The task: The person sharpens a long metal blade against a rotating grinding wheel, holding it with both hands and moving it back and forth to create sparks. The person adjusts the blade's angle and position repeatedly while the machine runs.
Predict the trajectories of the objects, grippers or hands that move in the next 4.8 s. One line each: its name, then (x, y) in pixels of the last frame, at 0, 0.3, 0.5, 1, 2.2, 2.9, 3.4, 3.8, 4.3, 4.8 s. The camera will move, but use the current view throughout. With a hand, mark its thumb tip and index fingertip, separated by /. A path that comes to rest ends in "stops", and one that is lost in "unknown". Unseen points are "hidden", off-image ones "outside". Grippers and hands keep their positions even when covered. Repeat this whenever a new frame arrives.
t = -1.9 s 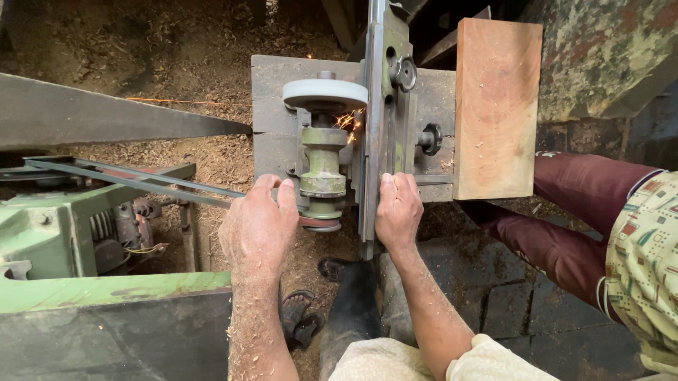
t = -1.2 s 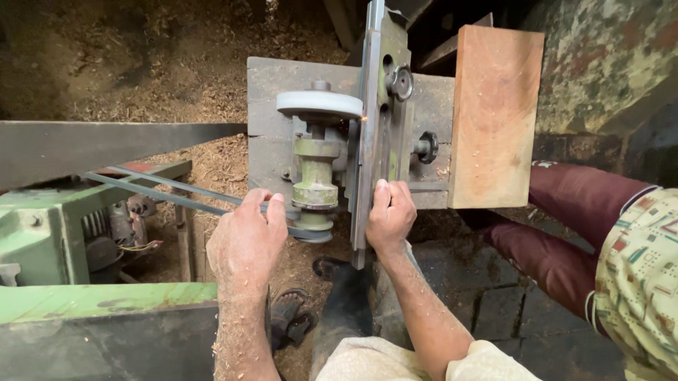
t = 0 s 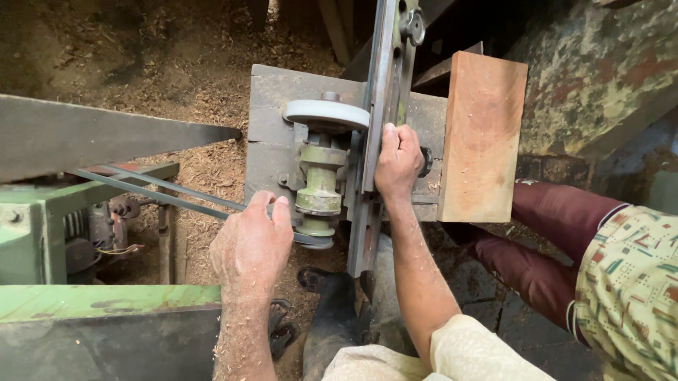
long metal blade clamped in green sliding holder: (389, 76) (388, 78) (387, 86) (385, 97) (381, 112) (379, 123) (378, 127) (378, 131) (379, 135) (376, 150)
left hand: (282, 201)/(271, 202) (281, 200)/(272, 202) (281, 199)/(272, 203) (282, 201)/(271, 202) (94, 215)/(180, 135) (101, 214)/(200, 147) (101, 212)/(201, 147) (100, 212)/(201, 147) (107, 210)/(204, 147) (107, 206)/(208, 152)
right hand: (392, 125)/(391, 139) (387, 133)/(388, 145) (387, 140)/(387, 154) (384, 151)/(385, 162) (378, 167)/(379, 176) (375, 177)/(377, 186) (375, 181)/(375, 190) (374, 186)/(375, 195) (374, 191)/(375, 200) (369, 205)/(372, 211)

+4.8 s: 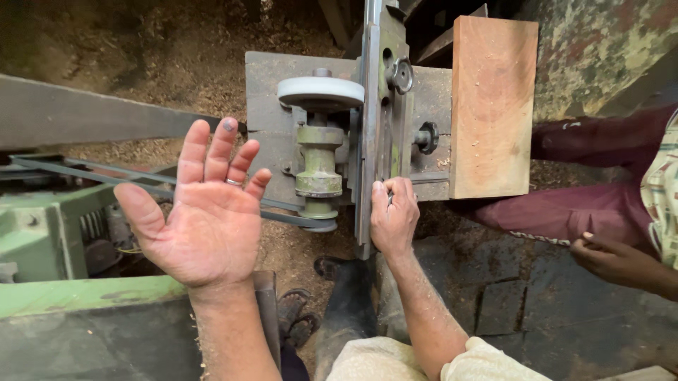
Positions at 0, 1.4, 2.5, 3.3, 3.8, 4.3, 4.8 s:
long metal blade clamped in green sliding holder: (380, 127) (385, 82) (389, 51) (391, 72) (390, 89) (383, 102) (379, 137)
left hand: (111, 193)/(204, 136) (123, 190)/(204, 129) (121, 171)/(213, 120) (118, 162)/(212, 115) (126, 164)/(218, 119) (122, 163)/(213, 119) (122, 173)/(211, 128)
right hand: (378, 184)/(381, 190) (387, 121)/(393, 143) (396, 107)/(400, 122) (399, 131)/(401, 145) (397, 145)/(401, 160) (385, 159)/(388, 169) (378, 193)/(382, 199)

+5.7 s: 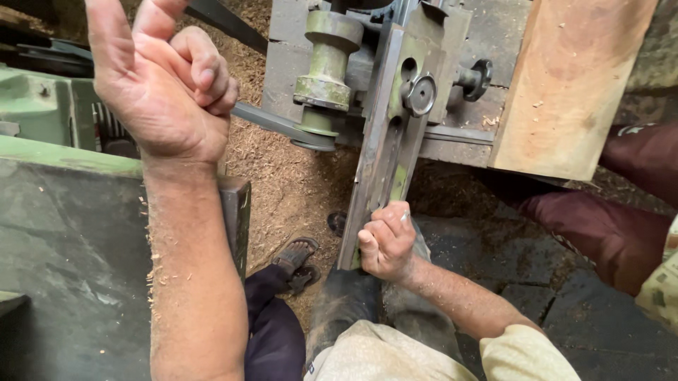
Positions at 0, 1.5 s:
long metal blade clamped in green sliding holder: (386, 153) (374, 146)
left hand: (84, 22)/outside (258, 171)/(191, 154)
right hand: (359, 229)/(366, 230) (381, 139)/(385, 119)

